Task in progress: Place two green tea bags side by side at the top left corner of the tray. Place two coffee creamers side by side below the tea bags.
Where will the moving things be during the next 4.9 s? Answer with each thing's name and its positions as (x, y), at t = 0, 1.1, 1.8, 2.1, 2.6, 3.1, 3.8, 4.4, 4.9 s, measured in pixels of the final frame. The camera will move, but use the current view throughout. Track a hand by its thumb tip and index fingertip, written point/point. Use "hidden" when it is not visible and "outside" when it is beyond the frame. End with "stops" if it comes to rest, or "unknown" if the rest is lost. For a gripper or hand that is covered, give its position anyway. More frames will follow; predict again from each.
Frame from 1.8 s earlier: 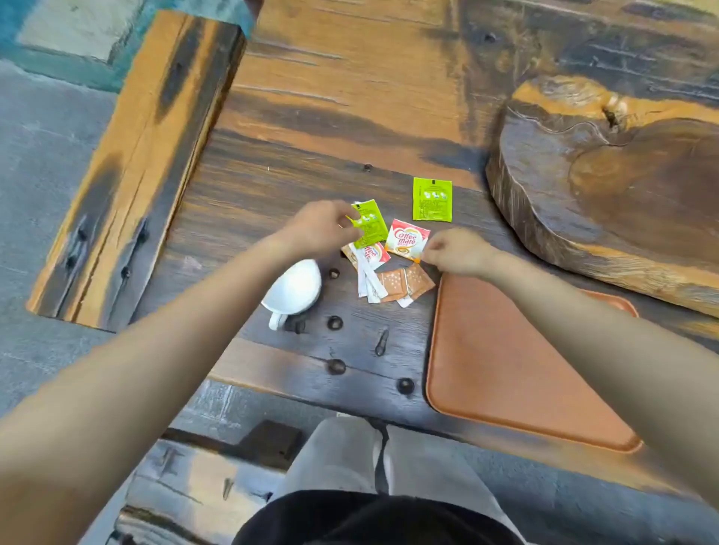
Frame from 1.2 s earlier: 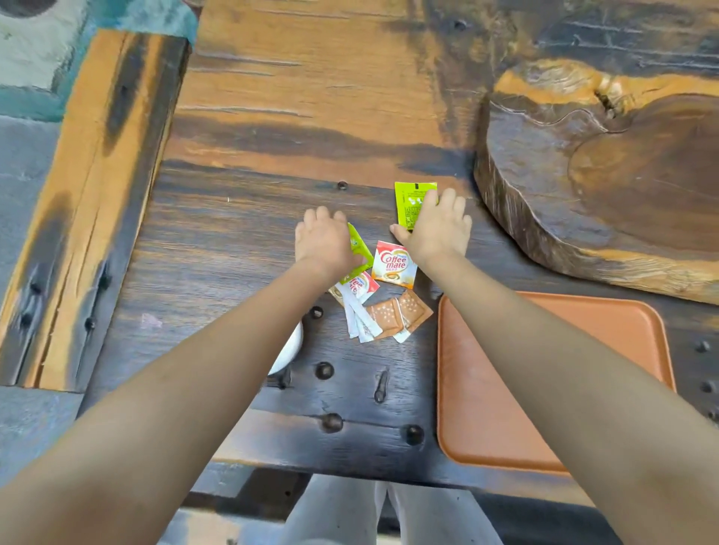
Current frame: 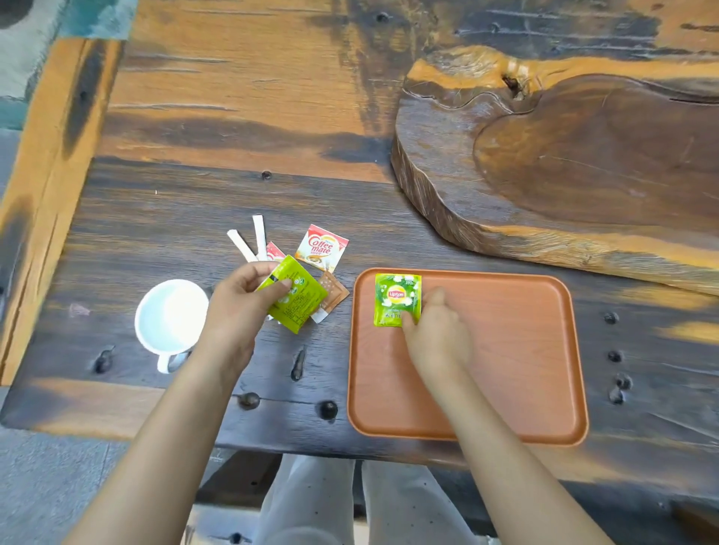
green tea bag: (398, 300) (456, 301) (432, 299) stops
green tea bag: (292, 293) (397, 298) (392, 299) stops
Coffee-mate creamer packet: (321, 247) (321, 247) (321, 247) (321, 247) (321, 247) (321, 247) (327, 238) (379, 242) (521, 298)
Coffee-mate creamer packet: (273, 255) (273, 255) (273, 255) (273, 255) (273, 255) (271, 261) (269, 270) (302, 246) (429, 295)
white paper-wrapped straw: (246, 249) (246, 249) (246, 249) (246, 249) (246, 249) (246, 249) (253, 296) (230, 286) (230, 286)
white paper-wrapped straw: (262, 249) (262, 249) (262, 249) (262, 249) (262, 249) (262, 249) (207, 245) (226, 268) (226, 268)
left hand: (289, 284)/(291, 270) (400, 316)/(402, 294) (405, 316)/(400, 301) (405, 314)/(399, 300) (403, 315)/(400, 301) (286, 261)/(296, 242) (256, 268)/(245, 242) (293, 239)/(291, 234) (417, 288)/(426, 280)
right hand: (408, 308)/(428, 300) (458, 305)/(469, 305) (420, 315)/(425, 284) (422, 315)/(427, 284) (419, 312)/(426, 282) (347, 254)/(355, 240) (331, 252)/(329, 223) (384, 246)/(387, 235) (522, 299)/(532, 298)

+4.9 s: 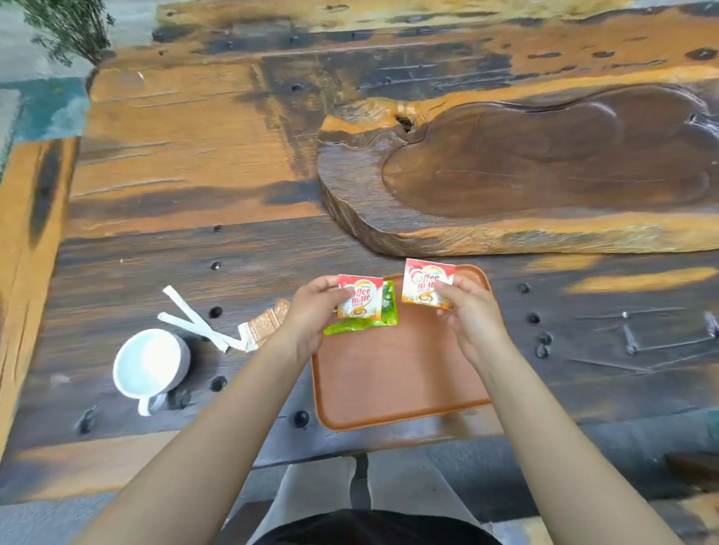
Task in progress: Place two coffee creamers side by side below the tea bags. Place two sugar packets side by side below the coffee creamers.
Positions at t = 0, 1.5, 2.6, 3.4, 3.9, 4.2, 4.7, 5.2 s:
Coffee-mate creamer packet: (428, 283) (385, 352) stops
Coffee-mate creamer packet: (361, 297) (355, 358) (349, 359) stops
brown sugar packet: (258, 330) (258, 330) (258, 330) (264, 328) (262, 312) (282, 281) (356, 377) (362, 395)
brown sugar packet: (281, 314) (281, 314) (281, 314) (284, 319) (284, 298) (317, 270) (397, 342) (407, 384)
left hand: (352, 294)/(356, 285) (351, 371)/(350, 353) (350, 367)/(350, 352) (255, 330)/(247, 319) (255, 314)/(254, 308) (275, 279)/(275, 274) (352, 372)/(349, 370) (358, 391)/(357, 387)
right hand: (433, 284)/(436, 281) (382, 372)/(385, 343) (382, 376)/(378, 354) (297, 309)/(282, 296) (283, 308)/(282, 291) (318, 268)/(318, 260) (405, 336)/(405, 332) (414, 379)/(412, 379)

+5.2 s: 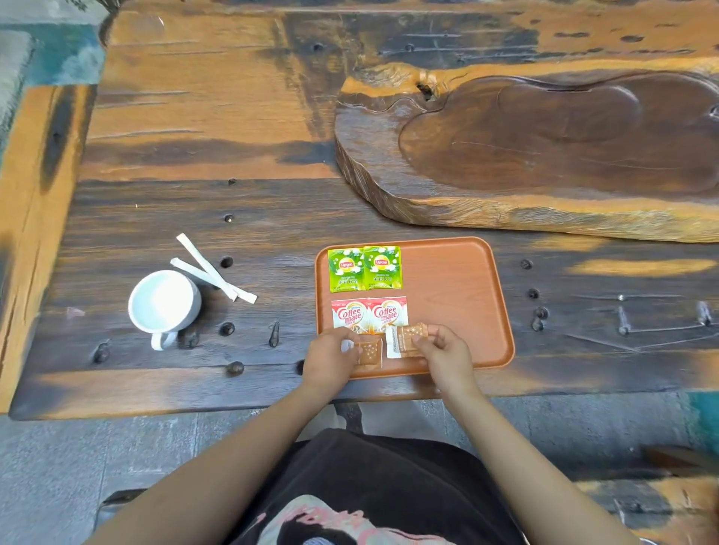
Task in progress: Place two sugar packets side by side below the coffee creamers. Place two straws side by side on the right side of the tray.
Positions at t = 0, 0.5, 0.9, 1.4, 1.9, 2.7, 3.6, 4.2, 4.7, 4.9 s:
brown sugar packet: (407, 340) (395, 354) stops
white paper-wrapped straw: (213, 281) (213, 281) (213, 281) (213, 281) (213, 281) (224, 282) (262, 236) (333, 230) (428, 231) (470, 254)
white paper-wrapped straw: (207, 266) (207, 266) (207, 266) (207, 266) (207, 266) (198, 268) (224, 237) (328, 239) (386, 245) (399, 255)
left hand: (358, 345)/(358, 342) (359, 361)/(356, 347) (356, 362)/(354, 349) (357, 358)/(353, 346) (223, 299)/(224, 295) (185, 241)/(175, 230) (213, 207)/(212, 199) (326, 204)/(328, 197) (389, 208)/(392, 200) (399, 218)/(399, 212)
right hand: (413, 338)/(411, 336) (406, 348)/(407, 342) (392, 355)/(396, 343) (382, 356)/(384, 344) (302, 307)/(302, 306) (244, 284)/(250, 276) (275, 254)/(281, 255) (340, 249)/(337, 251) (424, 248)/(433, 254) (468, 267)/(478, 275)

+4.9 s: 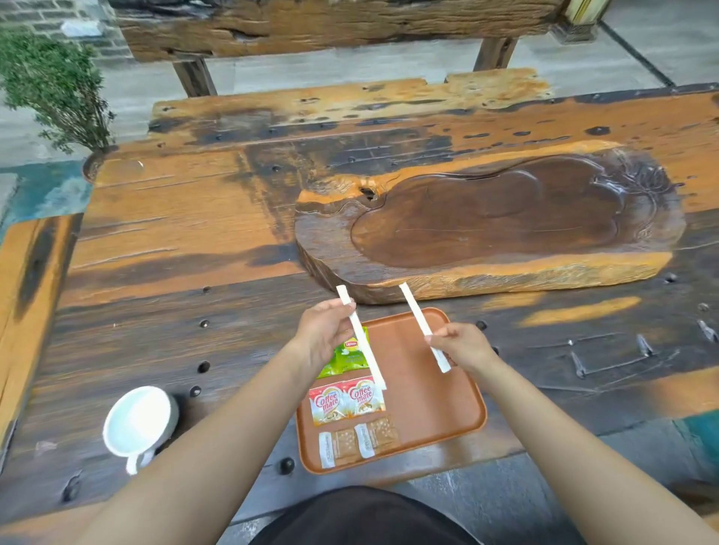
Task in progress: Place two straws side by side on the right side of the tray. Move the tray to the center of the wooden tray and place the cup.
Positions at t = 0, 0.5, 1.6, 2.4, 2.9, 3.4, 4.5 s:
white paper-wrapped straw: (425, 327) (432, 364) (434, 363) (433, 364) (432, 364) (514, 206) (514, 206)
white paper-wrapped straw: (362, 338) (402, 377) (403, 378) (403, 376) (402, 375) (489, 209) (489, 209)
orange-brown plastic tray: (385, 389) (385, 389) (385, 389) (385, 389) (385, 389) (387, 387) (388, 364)
left hand: (356, 307)/(354, 302) (401, 349)/(398, 346) (408, 387)/(410, 364) unknown
right hand: (425, 339)/(434, 346) (433, 377)/(442, 376) (442, 376)/(438, 368) (442, 375)/(438, 368) (441, 372)/(440, 366) (468, 359)/(468, 363) (482, 356)/(480, 353)

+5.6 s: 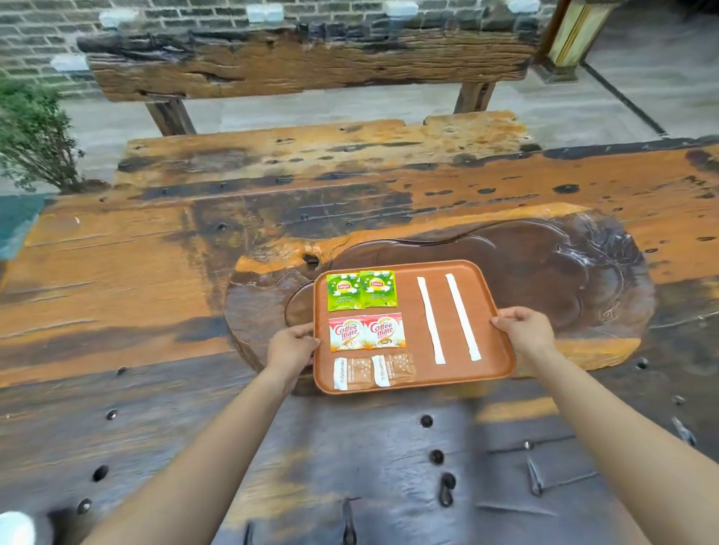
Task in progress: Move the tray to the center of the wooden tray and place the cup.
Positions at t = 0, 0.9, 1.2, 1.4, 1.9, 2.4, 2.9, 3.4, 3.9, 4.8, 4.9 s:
orange-brown plastic tray: (411, 326) (416, 299) (417, 296) (416, 296) (416, 294) (411, 287) stops
white cup: (19, 530) (19, 530) (19, 530) (19, 530) (19, 530) (19, 530) (19, 530) (19, 530) (20, 544) (287, 340) (302, 331)
left hand: (313, 342)/(322, 325) (334, 317)/(335, 302) (337, 314)/(335, 299) (337, 312)/(333, 298) (341, 313)/(333, 306) (299, 356)/(294, 348) (191, 540)/(172, 510) outside outside (254, 372)/(259, 374) (269, 357)/(273, 360)
right hand: (491, 320)/(493, 319) (488, 284)/(486, 284) (489, 281)/(488, 281) (488, 283)/(486, 282) (495, 292)/(490, 280) (453, 316)/(447, 306) (227, 458)/(232, 444) (192, 490)/(200, 438) (200, 491)/(200, 442) (300, 458)/(312, 420) (300, 456)/(314, 417)

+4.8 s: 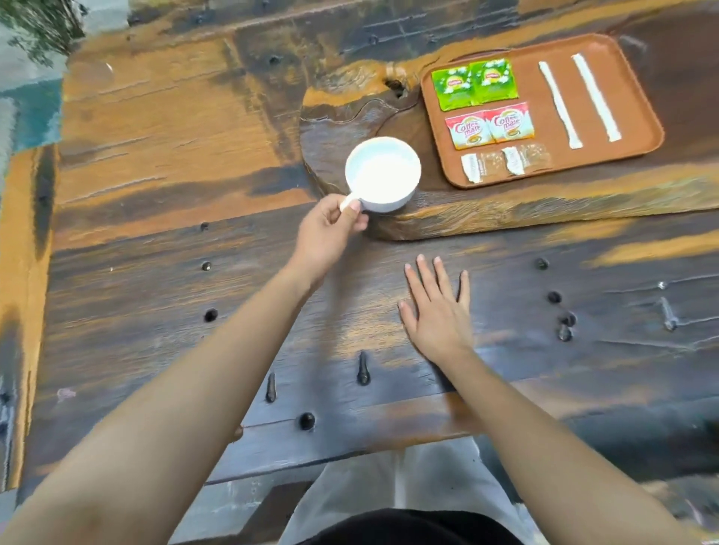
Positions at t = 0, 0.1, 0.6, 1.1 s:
white cup: (383, 174) (400, 164) (408, 134) (400, 136)
left hand: (358, 202)/(364, 203) (372, 186)/(378, 188) (379, 146)/(381, 153) (369, 150)/(373, 153)

